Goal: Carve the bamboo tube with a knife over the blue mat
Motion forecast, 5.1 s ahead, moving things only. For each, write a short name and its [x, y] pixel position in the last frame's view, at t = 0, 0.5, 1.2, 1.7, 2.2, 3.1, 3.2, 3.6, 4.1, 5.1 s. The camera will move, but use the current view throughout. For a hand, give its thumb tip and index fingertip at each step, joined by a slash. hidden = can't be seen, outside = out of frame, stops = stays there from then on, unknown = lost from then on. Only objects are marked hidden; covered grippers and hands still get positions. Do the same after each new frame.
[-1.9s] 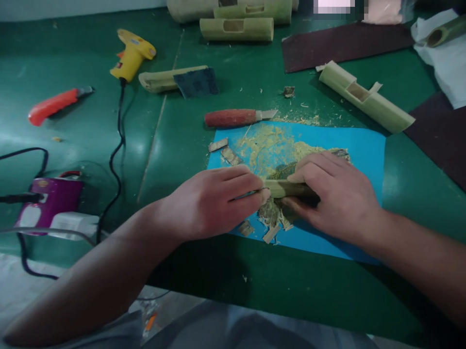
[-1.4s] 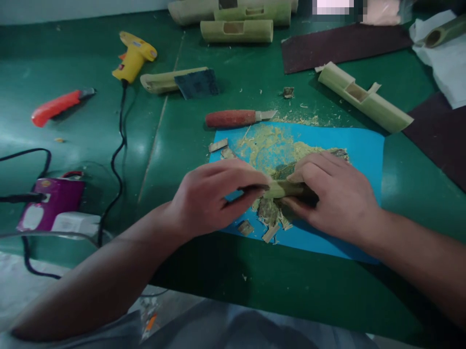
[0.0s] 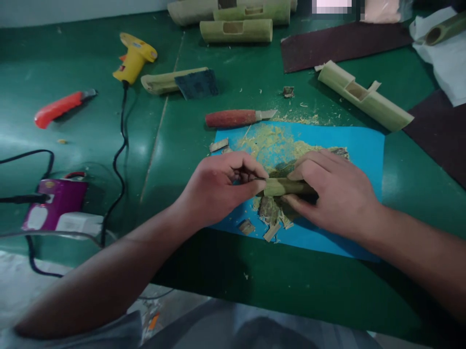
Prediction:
green bamboo tube with cut-out: [290, 188] [290, 188] [290, 189] [289, 188] [290, 188] [290, 187] [292, 189] [291, 189] [297, 186] [294, 174]
small thin dark blade: [254, 177] [255, 180] [257, 182] [261, 178] [262, 180] [263, 179] [265, 178] [260, 176] [249, 144] [257, 159]
left hand: [267, 184]/[265, 184] [271, 182]/[267, 184] [271, 185]/[268, 188] [268, 184]/[266, 187] [265, 182]/[267, 188] [267, 181]/[271, 187] [268, 180]/[271, 187] [266, 179]/[271, 179] [260, 145]/[262, 140] [272, 156]/[274, 159]
right hand: [288, 191]/[291, 187] [288, 191]/[291, 188] [286, 191]/[290, 187] [285, 190]/[290, 186] [285, 190]/[291, 186] [286, 191]/[292, 186] [285, 191]/[292, 186] [289, 193]/[295, 183] [326, 195]/[328, 190] [304, 191]/[311, 188]

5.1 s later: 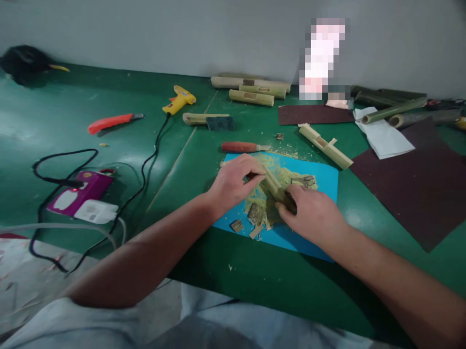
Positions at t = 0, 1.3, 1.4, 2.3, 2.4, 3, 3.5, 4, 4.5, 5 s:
left hand: [263, 174]/[264, 176] [263, 170]/[267, 169] [261, 167]/[264, 167] [269, 174]/[268, 176] [271, 178]/[271, 180] [273, 182]/[270, 186] [269, 179]/[264, 187] [270, 179]/[267, 187] [274, 184]/[268, 193] [274, 185]/[268, 194]

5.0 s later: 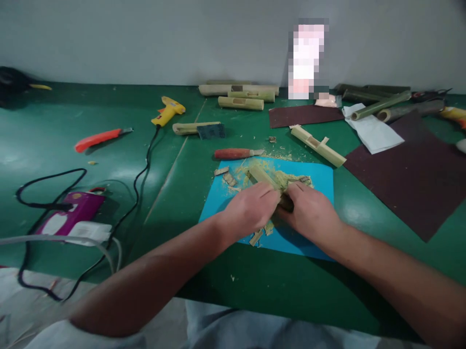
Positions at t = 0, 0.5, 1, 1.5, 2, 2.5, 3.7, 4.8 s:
left hand: [269, 189]/[264, 198] [266, 185]/[260, 195] [267, 183]/[264, 190] [270, 184]/[267, 192] [265, 174]/[262, 181] [265, 175]/[262, 184] [268, 178]/[265, 186] [270, 181]/[265, 189]

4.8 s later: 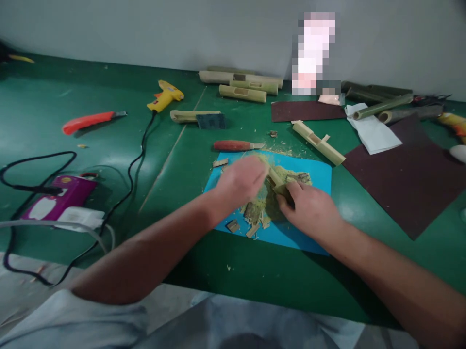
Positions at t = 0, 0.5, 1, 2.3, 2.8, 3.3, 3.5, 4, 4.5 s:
small thin dark blade: hidden [258, 171] hidden [256, 165] hidden hidden hidden [241, 141] [257, 136]
left hand: [271, 177]/[265, 185] [272, 178]/[267, 187] [269, 173]/[265, 180] [265, 164]/[266, 168] [271, 177]/[272, 174] [275, 180]/[275, 179] [275, 181]/[276, 178] [251, 141]/[254, 141] [267, 130]/[270, 135]
right hand: [282, 196]/[288, 197] [283, 195]/[289, 197] [283, 195]/[289, 198] [285, 193]/[288, 192] [284, 191]/[287, 188] [283, 190]/[286, 187] [284, 190]/[287, 189] [283, 192]/[285, 186] [283, 192]/[286, 184]

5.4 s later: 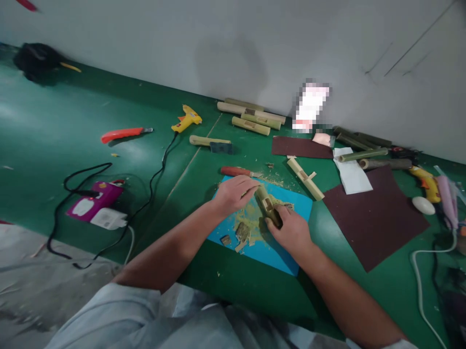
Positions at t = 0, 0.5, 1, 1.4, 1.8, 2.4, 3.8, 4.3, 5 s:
small thin dark blade: [249, 190] [252, 194] [241, 182] [244, 185] [241, 181] [248, 185] [247, 189] stops
left hand: [256, 188]/[261, 186] [258, 190]/[263, 188] [249, 181]/[253, 180] [251, 184]/[254, 182] [249, 181]/[251, 179] [255, 184]/[258, 182] [253, 190]/[258, 187] [254, 194]/[256, 192] [253, 197]/[255, 198]

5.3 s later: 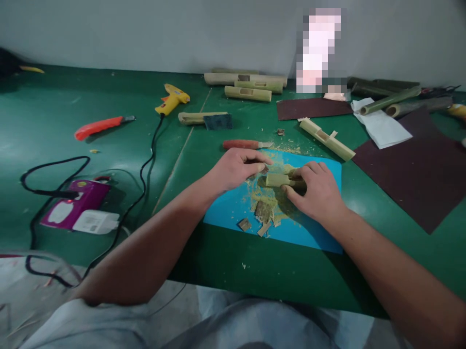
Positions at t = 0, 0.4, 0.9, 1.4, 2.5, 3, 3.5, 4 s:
small thin dark blade: [254, 161] [255, 162] [255, 164] [258, 173] [255, 163] [258, 170] [258, 169] [254, 159]
left hand: [267, 166]/[270, 166] [268, 167]/[268, 169] [268, 170]/[268, 169] [268, 175]/[269, 179] [268, 165]/[269, 166] [267, 171]/[268, 173] [266, 169]/[268, 171] [264, 162]/[264, 163]
right hand: [284, 185]/[292, 180] [284, 184]/[291, 180] [284, 184]/[291, 179] [284, 182]/[291, 181] [291, 177]/[286, 172] [292, 180]/[288, 171] [297, 181]/[296, 170] [291, 181]/[287, 176]

